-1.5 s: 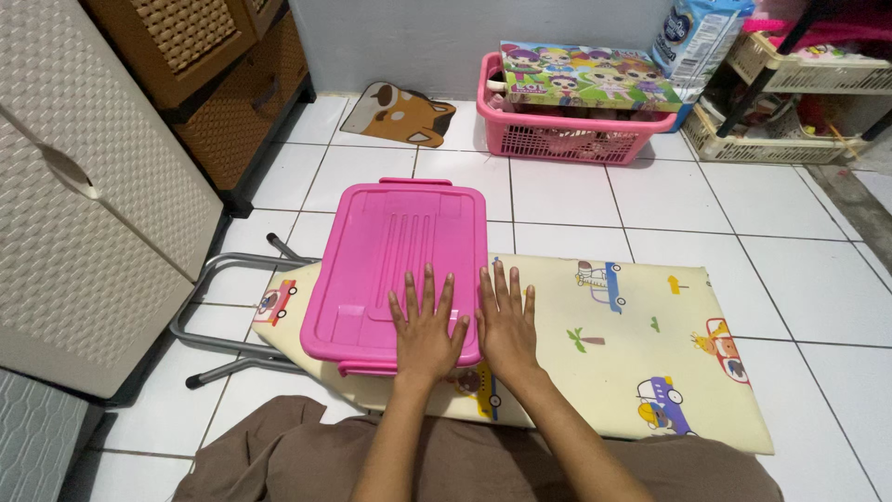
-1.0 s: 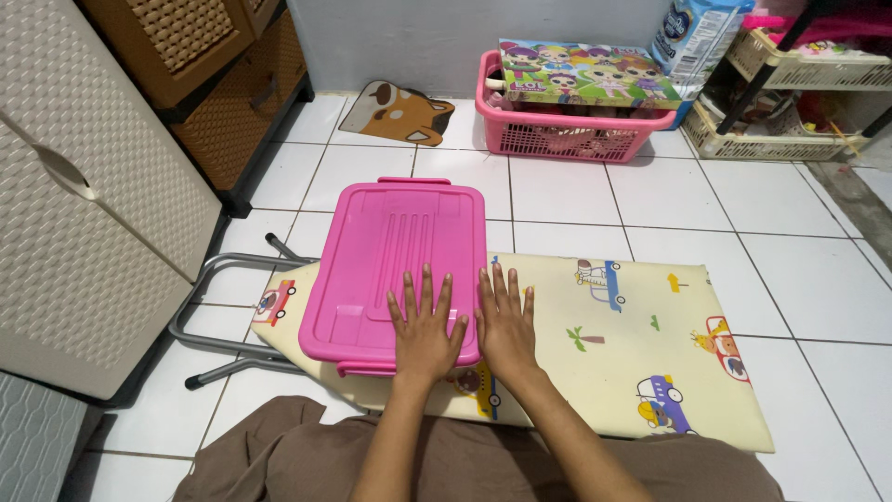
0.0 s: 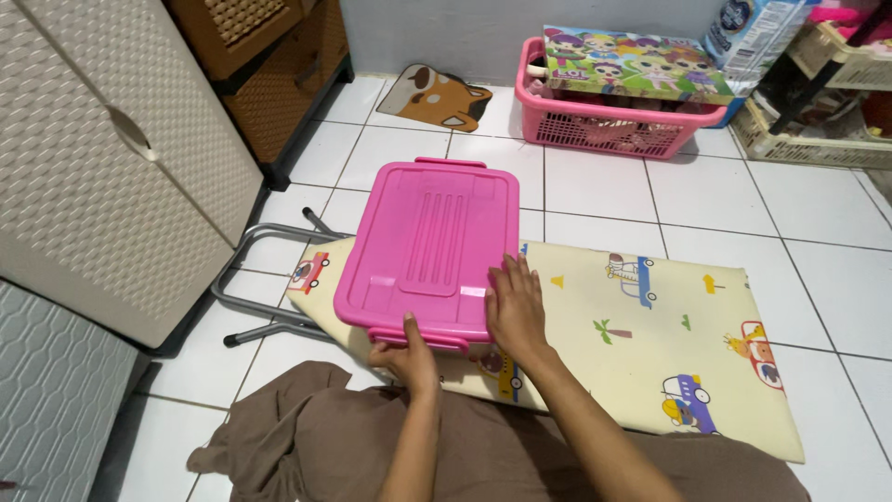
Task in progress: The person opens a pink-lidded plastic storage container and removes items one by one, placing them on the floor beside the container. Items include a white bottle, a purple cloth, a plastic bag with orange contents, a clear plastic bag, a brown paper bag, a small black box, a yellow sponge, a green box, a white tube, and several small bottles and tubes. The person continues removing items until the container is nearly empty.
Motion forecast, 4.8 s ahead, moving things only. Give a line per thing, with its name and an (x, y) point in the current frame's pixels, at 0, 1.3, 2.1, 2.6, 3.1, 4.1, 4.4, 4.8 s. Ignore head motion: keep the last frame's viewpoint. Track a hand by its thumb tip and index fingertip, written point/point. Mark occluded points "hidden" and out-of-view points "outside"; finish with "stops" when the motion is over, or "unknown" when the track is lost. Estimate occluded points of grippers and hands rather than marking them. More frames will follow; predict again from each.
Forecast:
clear storage box with pink latches: (443, 346) (415, 359) (402, 319) stops
left hand: (408, 314)/(389, 334) (400, 355)/(402, 353) (471, 262)/(449, 231) (476, 267)/(456, 234) (476, 267)/(460, 237) (465, 266)/(447, 240) (403, 234)/(357, 203) (385, 245)/(337, 213)
right hand: (491, 290)/(494, 269) (479, 292)/(485, 271) (476, 194)/(477, 185) (465, 149)/(467, 155) (463, 142)/(464, 152) (489, 175)/(516, 163) (496, 222)/(517, 225) (496, 229)/(513, 239)

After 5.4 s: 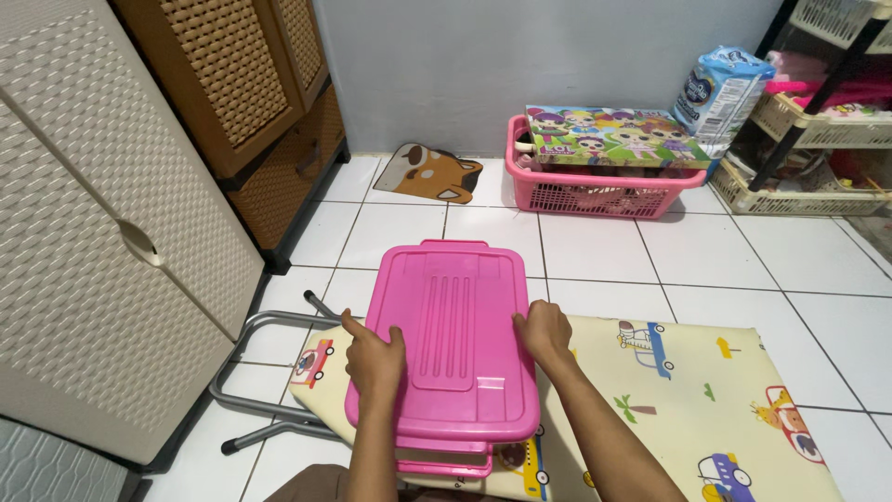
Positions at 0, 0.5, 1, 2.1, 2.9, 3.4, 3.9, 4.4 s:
pink plastic lid: (446, 337) (455, 316) (574, 295) (730, 356) (727, 383) (731, 389) (739, 384) (739, 384)
left hand: (394, 328)/(344, 311) (392, 298)/(350, 281) (539, 294)/(542, 265) (704, 397)/(663, 363) (708, 432)/(686, 419) (696, 415)/(678, 393) (485, 349)/(485, 338) (462, 372)/(464, 364)
right hand: (514, 317)/(531, 327) (530, 301)/(543, 312) (632, 318)/(633, 323) (799, 422)/(812, 409) (806, 462)/(816, 469) (790, 455)/(856, 483) (526, 342)/(525, 332) (498, 332)/(496, 317)

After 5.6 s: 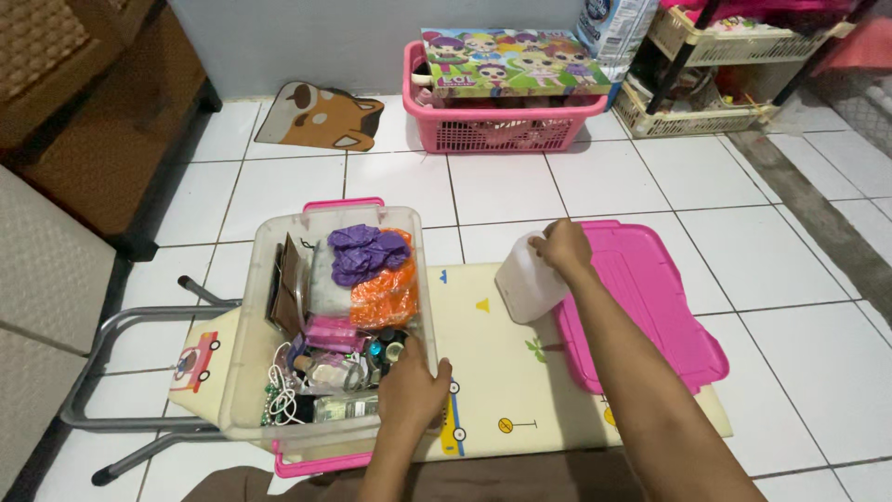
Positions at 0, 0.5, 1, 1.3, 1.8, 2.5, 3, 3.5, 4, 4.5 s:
purple cloth: (367, 254) (367, 254) (367, 254) (367, 254) (367, 254) (349, 261) (360, 239) (632, 229) (588, 308) (570, 317)
left hand: (447, 362)/(418, 351) (450, 367)/(421, 353) (431, 425)/(422, 396) (415, 435)/(417, 409) (419, 451)/(424, 418) (304, 314)/(282, 292) (340, 309)/(325, 282) (492, 306)/(491, 278) (501, 314)/(503, 294) (368, 303)/(344, 292)
right hand: (530, 241)/(543, 249) (527, 231)/(548, 230) (412, 309)/(432, 292) (410, 318)/(432, 304) (409, 328)/(432, 296) (365, 277)/(356, 245) (380, 229)/(391, 221) (644, 238)/(651, 244) (588, 321)/(608, 316) (477, 263)/(481, 255)

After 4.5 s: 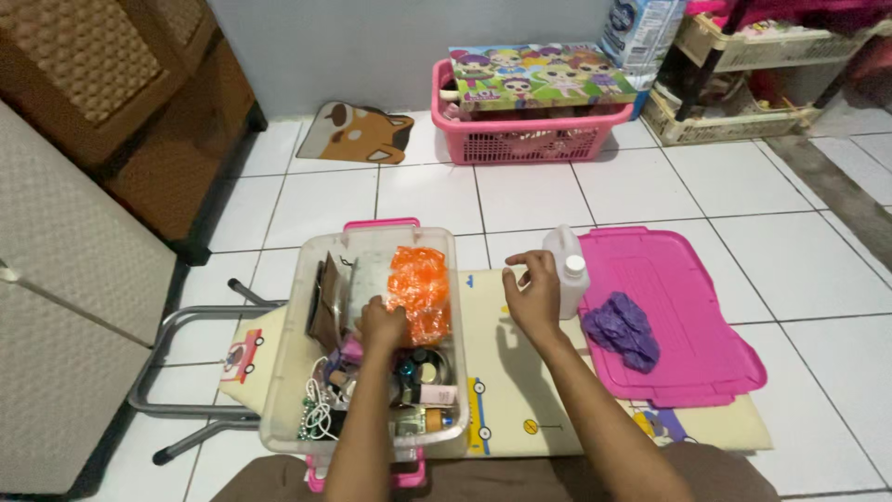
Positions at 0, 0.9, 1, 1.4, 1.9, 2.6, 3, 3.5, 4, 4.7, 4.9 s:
plastic bag with orange contents: (420, 294) (556, 246) (611, 252) (636, 322) (633, 352) stops
white patterned zip pouch: (368, 283) (368, 283) (368, 283) (368, 283) (368, 283) (383, 281) (382, 286) (395, 266) (623, 276) (614, 333) (614, 333)
left hand: (402, 309)/(380, 299) (494, 267)/(488, 252) (514, 276)/(509, 263) (560, 314)/(560, 302) (438, 284)/(434, 274) (391, 305)/(365, 294) (370, 308)/(335, 293) (371, 281)/(356, 266) (592, 301)/(585, 283) (488, 271)/(490, 261) (410, 288)/(396, 278)
right hand: (506, 272)/(510, 264) (591, 250)/(591, 251) (642, 263)/(643, 263) (661, 327)/(665, 328) (655, 268)/(671, 261) (451, 286)/(453, 281) (384, 313)/(396, 300) (423, 272)/(419, 266) (662, 285)/(657, 276) (565, 268)/(564, 258) (446, 289)/(442, 281)

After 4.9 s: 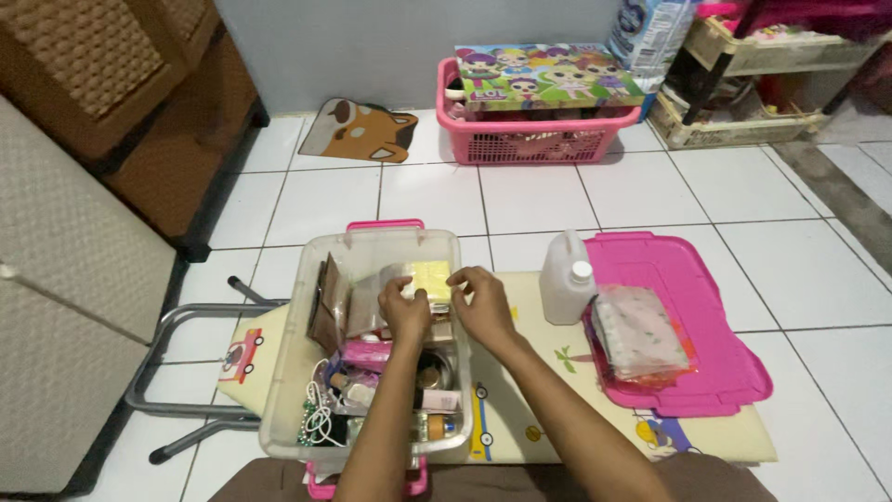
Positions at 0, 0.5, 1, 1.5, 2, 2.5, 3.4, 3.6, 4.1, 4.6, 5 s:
clear flat plastic bags: (371, 300) (371, 292) (362, 292) (400, 269) (681, 251) (642, 330) stops
coil of clear plastic strip: (361, 303) (361, 303) (361, 303) (361, 303) (361, 303) (361, 303) hidden hidden (329, 294) (378, 247) (463, 248)
brown paper bag: (326, 304) (326, 304) (326, 304) (326, 304) (326, 304) (326, 304) (332, 284) (326, 290) (322, 285) (309, 313) (347, 339)
left hand: (420, 289)/(406, 278) (371, 311)/(360, 302) (375, 314)/(366, 304) (374, 306)/(363, 294) (531, 283)/(526, 271) (561, 315)/(558, 301) (336, 311)/(302, 300) (330, 312)/(303, 300) (320, 318)/(307, 305) (338, 300)/(331, 281) (397, 296)/(399, 282)
right hand: (457, 291)/(453, 283) (393, 299)/(426, 272) (385, 306)/(397, 295) (421, 257)/(425, 260) (692, 242)/(693, 249) (652, 355)/(658, 365) (344, 306)/(359, 291) (339, 305)/(357, 291) (325, 312)/(331, 315) (384, 246)/(393, 258) (504, 240)/(500, 247)

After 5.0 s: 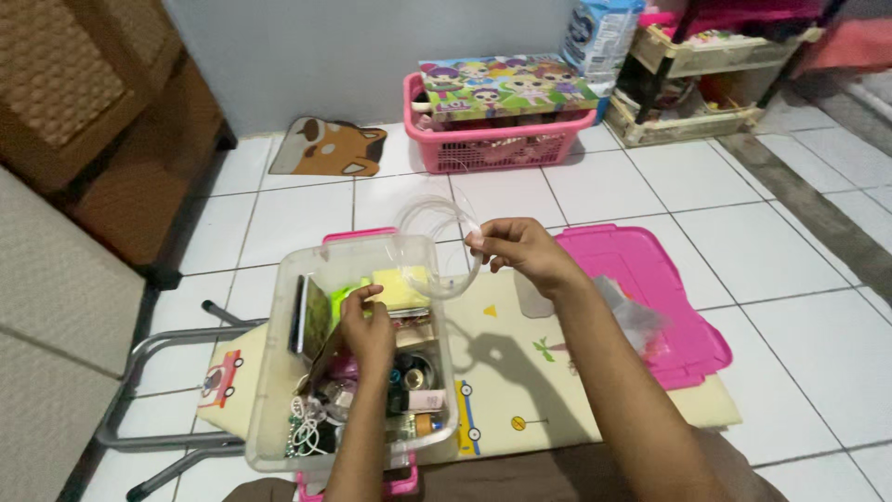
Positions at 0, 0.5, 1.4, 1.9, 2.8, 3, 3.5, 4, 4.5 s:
coil of clear plastic strip: (438, 247) (540, 209) (695, 211) (610, 307) (614, 315) (614, 315) hidden hidden hidden
brown paper bag: (329, 351) (348, 341) (360, 343) (356, 351) (331, 294) (399, 279) (637, 258) (657, 310) (663, 306)
left hand: (377, 304)/(378, 289) (437, 315)/(439, 310) (448, 310)/(455, 301) (434, 332)/(428, 313) (289, 330)/(279, 317) (349, 313)/(344, 302) (520, 292)/(515, 274) (527, 309)/(527, 297) (446, 319)/(442, 305)
right hand: (476, 239)/(473, 245) (589, 213)/(580, 217) (685, 221)/(683, 226) (623, 306)/(634, 300) (402, 325)/(409, 301) (457, 291)/(452, 289) (669, 286)/(670, 281) (671, 316)/(669, 318) (583, 278)/(611, 259)

